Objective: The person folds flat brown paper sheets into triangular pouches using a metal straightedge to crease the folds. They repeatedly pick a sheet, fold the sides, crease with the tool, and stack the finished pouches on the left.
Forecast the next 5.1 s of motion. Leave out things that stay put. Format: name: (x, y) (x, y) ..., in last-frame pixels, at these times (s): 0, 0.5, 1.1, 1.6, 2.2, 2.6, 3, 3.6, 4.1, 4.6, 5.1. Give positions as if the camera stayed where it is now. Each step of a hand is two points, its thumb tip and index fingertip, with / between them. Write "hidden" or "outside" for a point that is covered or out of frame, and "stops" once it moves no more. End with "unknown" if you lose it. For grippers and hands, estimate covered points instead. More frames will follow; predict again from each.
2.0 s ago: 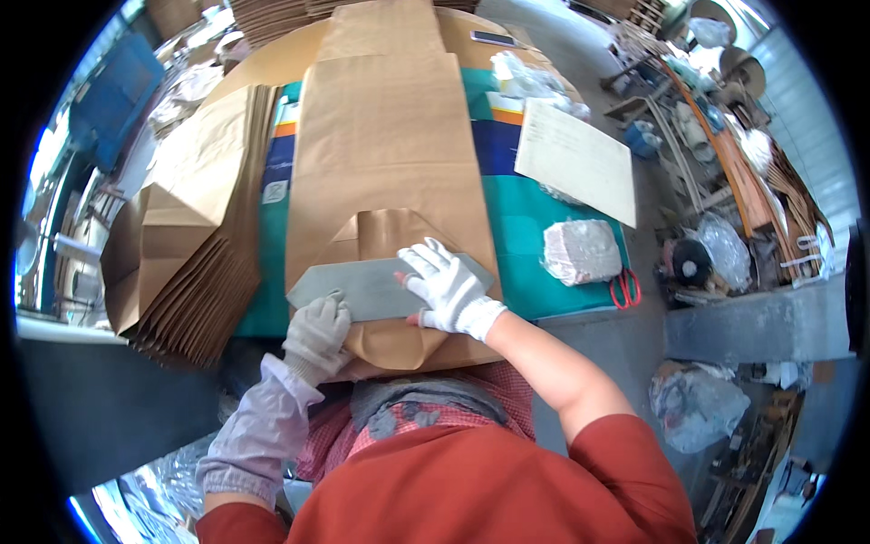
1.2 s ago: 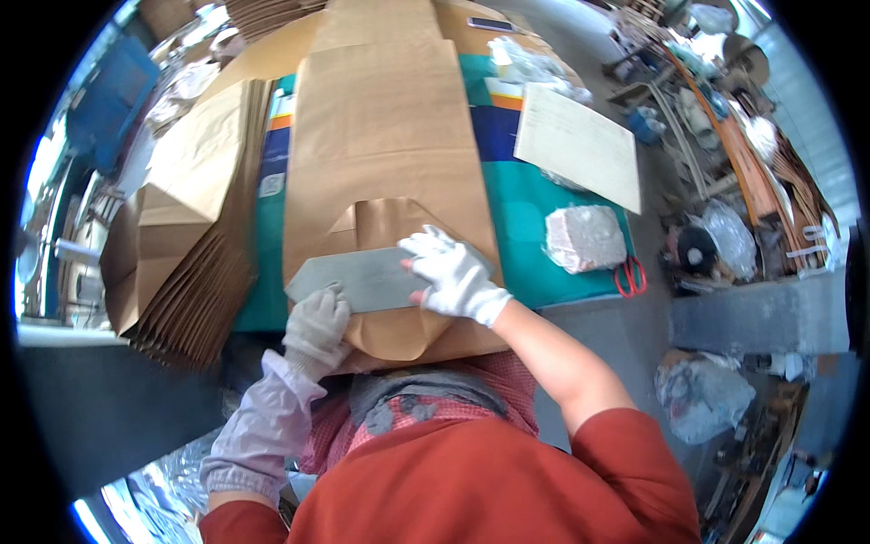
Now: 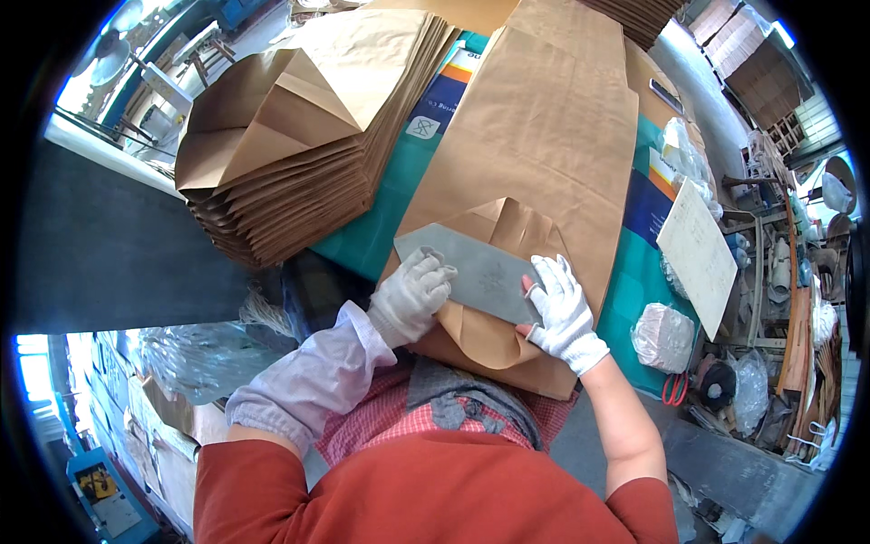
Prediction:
grey metal straightedge with pointed ends: (483, 276) (488, 286) (491, 284) (498, 265) (493, 290) (496, 279) (526, 233) (593, 226) stops
brown paper bag: (530, 167) (541, 179) (546, 181) (537, 170) (536, 178) (540, 165) (533, 173) (424, 116) (322, 102) (352, 80) (352, 80)
brown paper bag: hidden hidden hidden hidden hidden hidden hidden (502, 323) (502, 323) (537, 221) (535, 226)
left hand: (432, 305)/(444, 291) (420, 308)/(437, 294) (425, 303)/(439, 292) (441, 288)/(433, 248) (457, 305)/(478, 267) (491, 301)/(508, 262) (401, 255)/(395, 232) (282, 76)/(295, 66) (193, 147)/(191, 139) (410, 274)/(430, 244) (423, 266)/(440, 237)
right hand: (523, 331)/(527, 282) (499, 323)/(516, 276) (533, 317)/(527, 303) (533, 319)/(560, 290) (522, 324)/(538, 290) (514, 310)/(528, 274) (568, 268)/(594, 252) (521, 223)/(524, 203) (369, 205)/(372, 180) (584, 330)/(595, 327) (593, 329)/(592, 332)

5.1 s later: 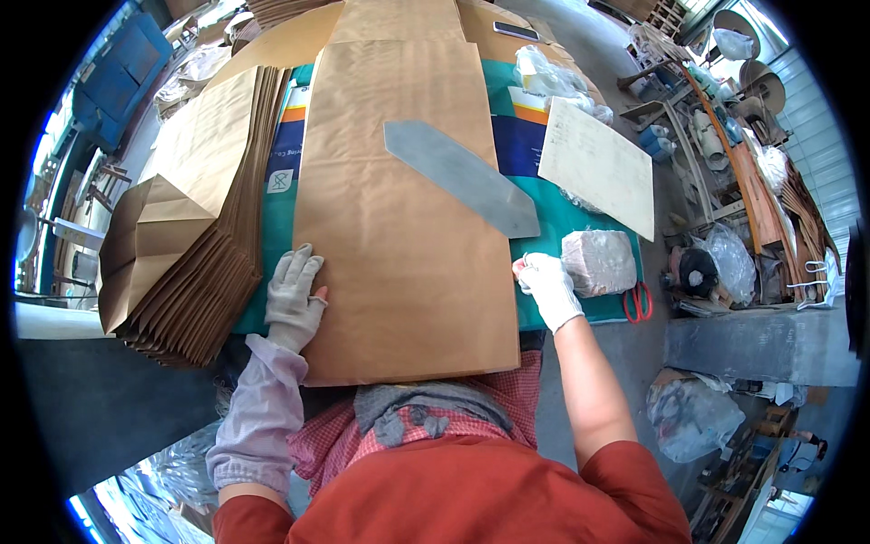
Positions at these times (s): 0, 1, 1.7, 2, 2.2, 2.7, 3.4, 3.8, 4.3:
brown paper bag: (401, 204) (397, 188) (391, 173) (393, 171) (390, 172) (395, 171) (385, 164) (383, 163) (406, 182)
left hand: (320, 292)/(318, 260) (294, 305)/(306, 289) (310, 262)/(306, 273) (308, 263)/(300, 265) (376, 289)/(383, 234) (347, 281)/(328, 225) (350, 294)/(340, 234) (347, 258)/(343, 228) (360, 285)/(361, 280)
right hand: (513, 270)/(515, 272) (507, 288)/(509, 282) (509, 254)/(520, 235) (446, 273)/(449, 229) (395, 272)/(393, 227) (477, 256)/(482, 222) (420, 309)/(414, 248) (405, 297)/(399, 271) (549, 294)/(517, 264)

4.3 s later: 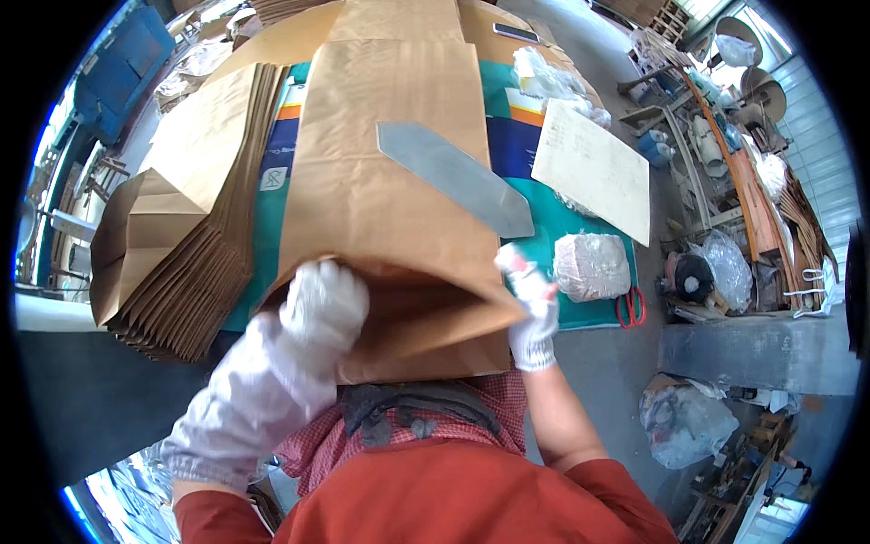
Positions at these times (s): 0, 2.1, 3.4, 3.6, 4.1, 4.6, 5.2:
grey metal straightedge with pointed ends: (457, 175) (457, 175) (389, 285) (379, 285) (380, 290) (373, 286) (383, 264)
brown paper bag: (391, 184) (386, 183) (375, 171) (381, 167) (385, 172) (375, 173) (376, 153)
left hand: (346, 287)/(346, 281) (350, 323)/(332, 263) (337, 342)/(327, 304) (337, 340)/(329, 299) (318, 347)/(321, 312) (330, 321)/(336, 309) (345, 285)/(318, 232)
right hand: (535, 297)/(503, 267) (442, 221)/(448, 195) (430, 253)/(438, 250) (427, 261)/(426, 250) (385, 318)/(381, 269) (452, 326)/(430, 306) (419, 288)/(452, 241)

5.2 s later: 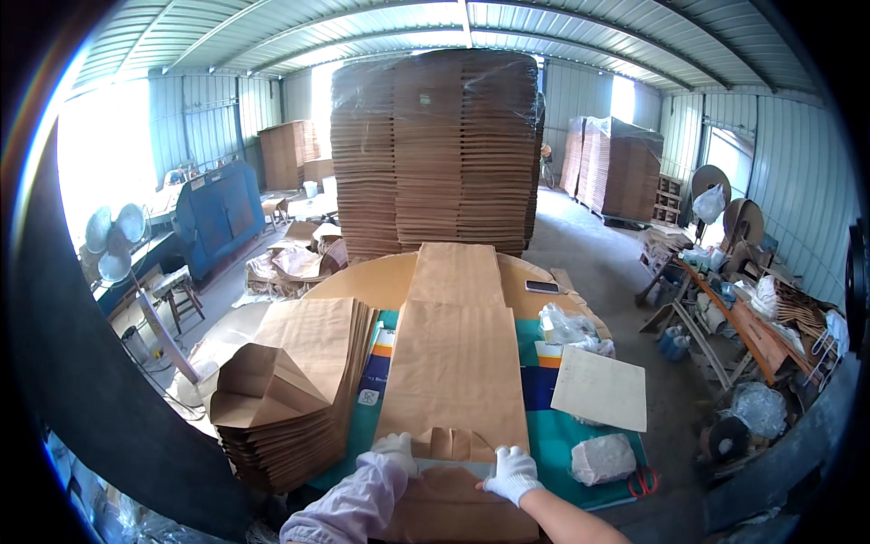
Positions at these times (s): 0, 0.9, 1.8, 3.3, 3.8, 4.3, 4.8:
grey metal straightedge with pointed ends: (450, 469) (444, 480) (501, 407) stops
brown paper bag: (453, 392) (453, 388) (306, 336) (298, 354) stops
left hand: (421, 477)/(405, 439) (405, 466)/(397, 449) (219, 322)/(220, 322) (321, 476)/(317, 449) (361, 494)/(357, 474) (378, 487)/(385, 462) (383, 484)/(388, 461)
right hand: (477, 487)/(504, 455) (484, 478)/(504, 455) (366, 384)/(365, 371) outside (537, 506)/(543, 488) (528, 477)/(542, 461) (539, 479)/(541, 483)

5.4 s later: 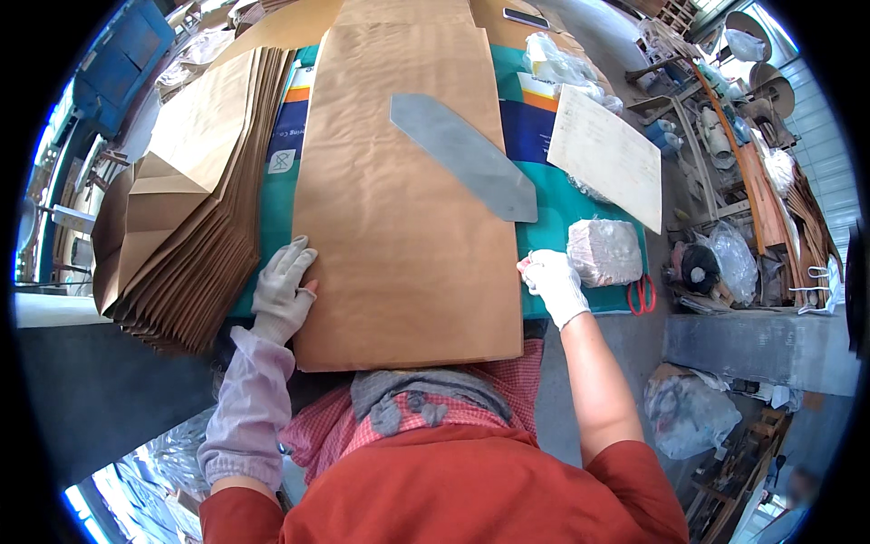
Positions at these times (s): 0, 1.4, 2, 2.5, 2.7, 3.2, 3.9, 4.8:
brown paper bag: (404, 188) (403, 156) (400, 153) (400, 157) (400, 155) (397, 140) (395, 156) (403, 169)
left hand: (308, 286)/(311, 253) (299, 256)/(295, 266) (304, 247)/(302, 260) (396, 281)/(400, 221) (331, 277)/(312, 221) (350, 251)/(341, 205) (345, 207)/(349, 179) (424, 266)/(426, 230)
right hand: (519, 266)/(521, 271) (505, 242)/(522, 251) (473, 253)/(476, 213) (404, 263)/(401, 216) (472, 258)/(487, 209) (474, 295)/(481, 256) (435, 336)/(437, 299) (464, 284)/(474, 236)

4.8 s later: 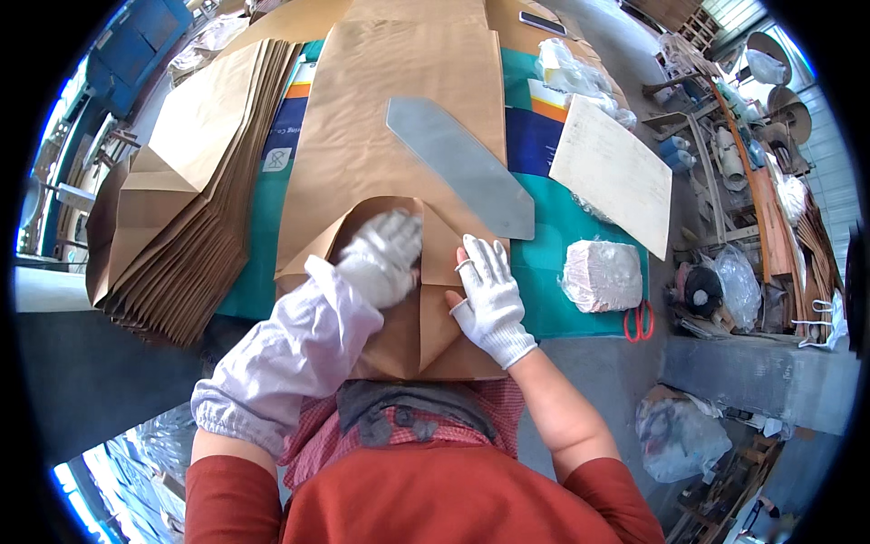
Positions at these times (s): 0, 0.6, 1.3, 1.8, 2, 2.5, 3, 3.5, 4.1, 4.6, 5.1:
grey metal straightedge with pointed ends: (462, 165) (462, 165) (462, 165) (431, 148) (398, 286) (383, 284) (374, 293) (376, 292) (372, 289) (383, 275) (387, 279)
brown paper bag: (397, 173) (380, 170) (375, 173) (368, 163) (380, 159) (369, 164) (380, 169) (388, 167) (365, 168) (374, 161) (374, 145)
left hand: (412, 276)/(416, 239) (258, 253)/(282, 235) (350, 310)/(325, 253) (380, 278)/(366, 219) (333, 315)/(299, 266) (334, 336)/(325, 296) (312, 348)/(309, 309) (308, 345)/(314, 310) (326, 341)/(328, 317) (341, 290)/(319, 258) (352, 306)/(352, 266)
right hand: (450, 298)/(463, 250) (411, 276)/(423, 226) (435, 230)/(442, 203) (484, 168)/(496, 162) (458, 263)/(465, 261) (436, 254)/(444, 249) (376, 329)/(371, 273) (375, 329)/(374, 270) (452, 328)/(428, 318) (436, 303)/(457, 259) (425, 293)/(427, 269)

